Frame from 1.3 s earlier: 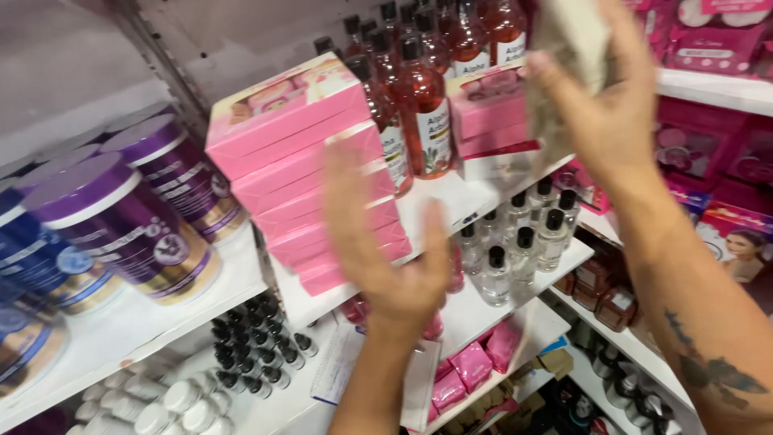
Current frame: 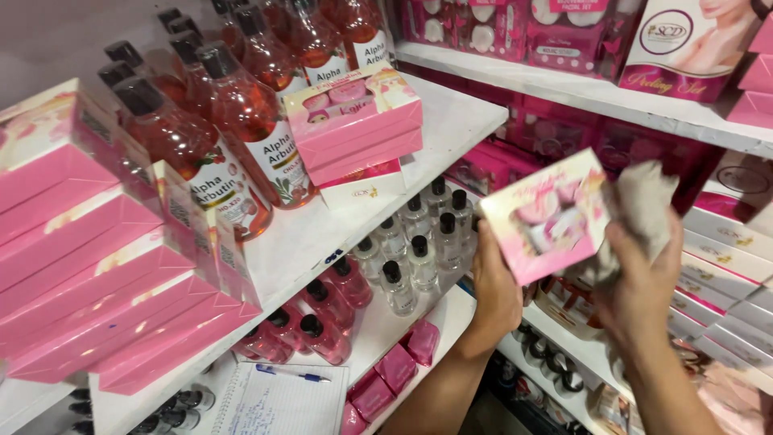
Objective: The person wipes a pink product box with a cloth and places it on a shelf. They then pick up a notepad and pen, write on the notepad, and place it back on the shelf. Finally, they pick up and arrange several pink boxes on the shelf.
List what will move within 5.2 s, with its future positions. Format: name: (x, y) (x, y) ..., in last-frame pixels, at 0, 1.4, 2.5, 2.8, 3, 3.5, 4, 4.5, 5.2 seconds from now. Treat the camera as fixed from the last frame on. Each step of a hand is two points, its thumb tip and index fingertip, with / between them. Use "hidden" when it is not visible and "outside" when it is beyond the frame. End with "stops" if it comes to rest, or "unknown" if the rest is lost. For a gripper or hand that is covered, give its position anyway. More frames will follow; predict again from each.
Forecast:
beige cleaning cloth: (640, 211) (508, 309) (492, 318) (564, 284) (569, 304) (521, 137) (526, 68) outside outside
light pink Kojic facial set box: (550, 217) (483, 341) (540, 302) (512, 304) (510, 271) (466, 122) (474, 116) (464, 131) (464, 131)
left hand: (483, 228)/(500, 209) (462, 307)/(480, 302) (474, 302)/(504, 294) (464, 286)/(492, 280) (467, 254)/(486, 248) (501, 234)/(477, 187) (515, 183)/(476, 135) (707, 254)/(699, 178) outside
right hand: (612, 228)/(647, 191) (492, 333)/(494, 296) (488, 344)/(484, 300) (558, 312)/(564, 272) (562, 286)/(566, 255) (521, 112)/(518, 107) (530, 119)/(533, 68) outside outside

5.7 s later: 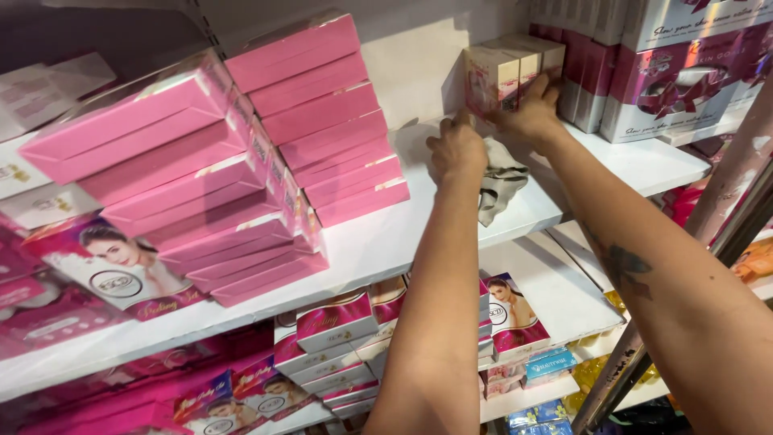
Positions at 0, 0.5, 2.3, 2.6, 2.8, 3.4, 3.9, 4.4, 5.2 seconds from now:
beige cleaning cloth: (499, 179) (498, 180) (453, 326) outside outside outside outside outside outside
pink and yellow Rejuvenating Kojic box: (492, 80) (487, 81) (511, 241) (387, 387) outside outside outside outside outside
pink and yellow Rejuvenating Kojic box: (524, 70) (514, 72) (480, 155) hidden hidden hidden outside outside hidden
pink and yellow Rejuvenating Kojic box: (550, 60) (534, 63) (481, 136) hidden hidden hidden outside outside hidden
left hand: (469, 129)/(467, 113) (467, 132)/(462, 113) (416, 205)/(428, 188) (280, 415)/(303, 379) outside outside outside outside outside

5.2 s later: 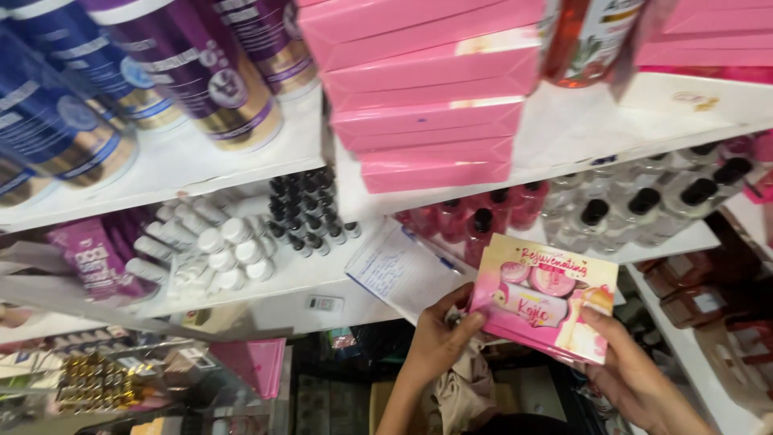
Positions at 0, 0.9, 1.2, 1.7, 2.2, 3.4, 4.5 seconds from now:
beige cleaning cloth: (465, 389) (367, 343) (364, 324) (355, 320) (354, 301) (438, 248) (577, 310)
pink and yellow Rejuvenating Kojic box: (543, 298) (401, 262) (392, 247) (381, 241) (379, 232) (396, 227) (630, 308)
left hand: (484, 319)/(473, 291) (359, 274)/(367, 269) (354, 259)/(363, 255) (344, 252)/(346, 253) (323, 243)/(331, 242) (368, 223)/(368, 215) (562, 293)/(587, 294)
right hand: (593, 313)/(567, 308) (424, 264)/(421, 268) (417, 248)/(417, 252) (402, 244)/(411, 240) (400, 257)/(430, 223) (438, 255)/(462, 225) (562, 318)/(570, 279)

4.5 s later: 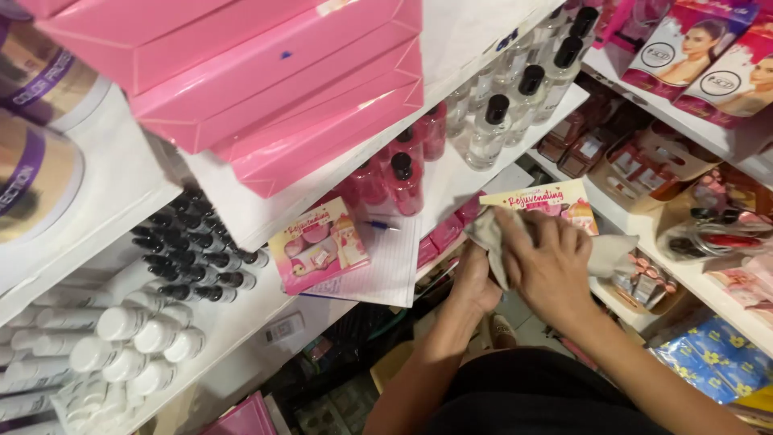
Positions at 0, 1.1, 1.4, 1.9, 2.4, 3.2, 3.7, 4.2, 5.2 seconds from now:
beige cleaning cloth: (513, 238) (572, 193) (535, 216) (576, 279) (572, 208) outside outside outside (426, 236)
pink and yellow Rejuvenating Kojic box: (543, 211) (538, 235) (524, 248) (572, 224) (542, 210) (669, 85) outside outside hidden
left hand: (485, 224)/(504, 215) (504, 219)/(516, 213) (508, 219)/(519, 211) (519, 209)/(525, 207) (516, 205)/(516, 200) (618, 126)/(579, 92) (609, 73)/(603, 22) (639, 14)/outside (382, 242)/(368, 225)
right hand: (501, 251)/(497, 211) (588, 200)/(599, 161) (545, 222)/(550, 185) (612, 229)/(573, 226) (591, 220)/(606, 185) (764, 113)/outside outside outside (432, 255)/(434, 211)

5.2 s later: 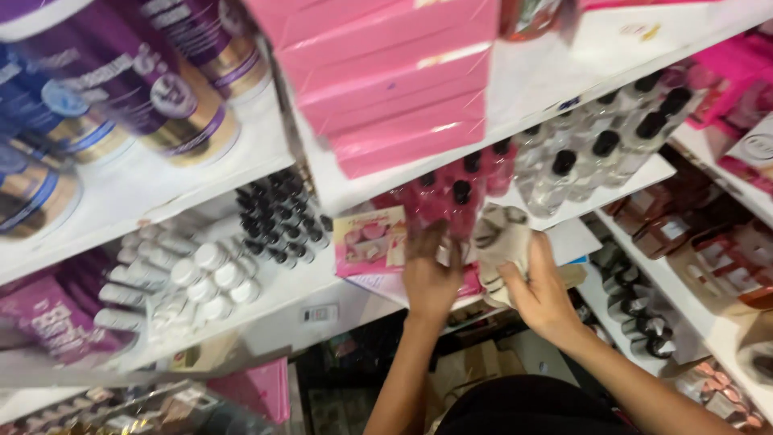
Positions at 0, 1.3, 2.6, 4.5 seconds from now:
beige cleaning cloth: (501, 245) (506, 255) (631, 226) hidden
pink and yellow Rejuvenating Kojic box: (370, 240) (438, 241) (588, 267) hidden
left hand: (456, 242)/(447, 224) (399, 243)/(428, 235) (548, 247)/(565, 250) (739, 79)/(745, 32)
right hand: (503, 264)/(515, 223) (506, 251)/(501, 230) (636, 232)/(637, 233) unknown

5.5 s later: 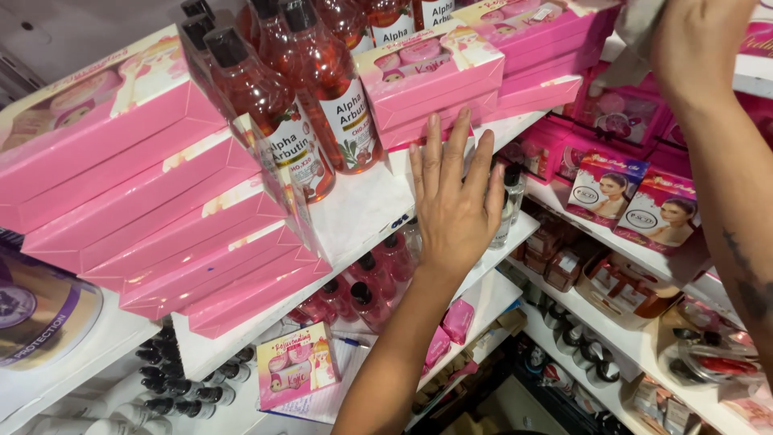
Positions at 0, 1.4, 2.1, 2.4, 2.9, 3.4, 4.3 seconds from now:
beige cleaning cloth: (640, 30) (346, 344) (464, 310) (455, 323) (497, 305) (587, 249) (522, 272)
pink and yellow Rejuvenating Kojic box: (537, 24) hidden hidden hidden hidden hidden (485, 41)
pink and yellow Rejuvenating Kojic box: (297, 366) (273, 350) (409, 355) (498, 319) (548, 297) (546, 294) (559, 251)
left hand: (498, 170)/(489, 137) (261, 345)/(261, 349) (398, 342)/(411, 327) (459, 320)/(474, 313) (493, 301)/(508, 292) (507, 290)/(512, 285) (513, 290)/(514, 262)
right hand: outside/(686, 7) (335, 334)/(339, 316) (458, 315)/(454, 300) (473, 339)/(469, 306) (516, 317)/(518, 284) (604, 279)/(575, 275) (527, 285)/(531, 256)

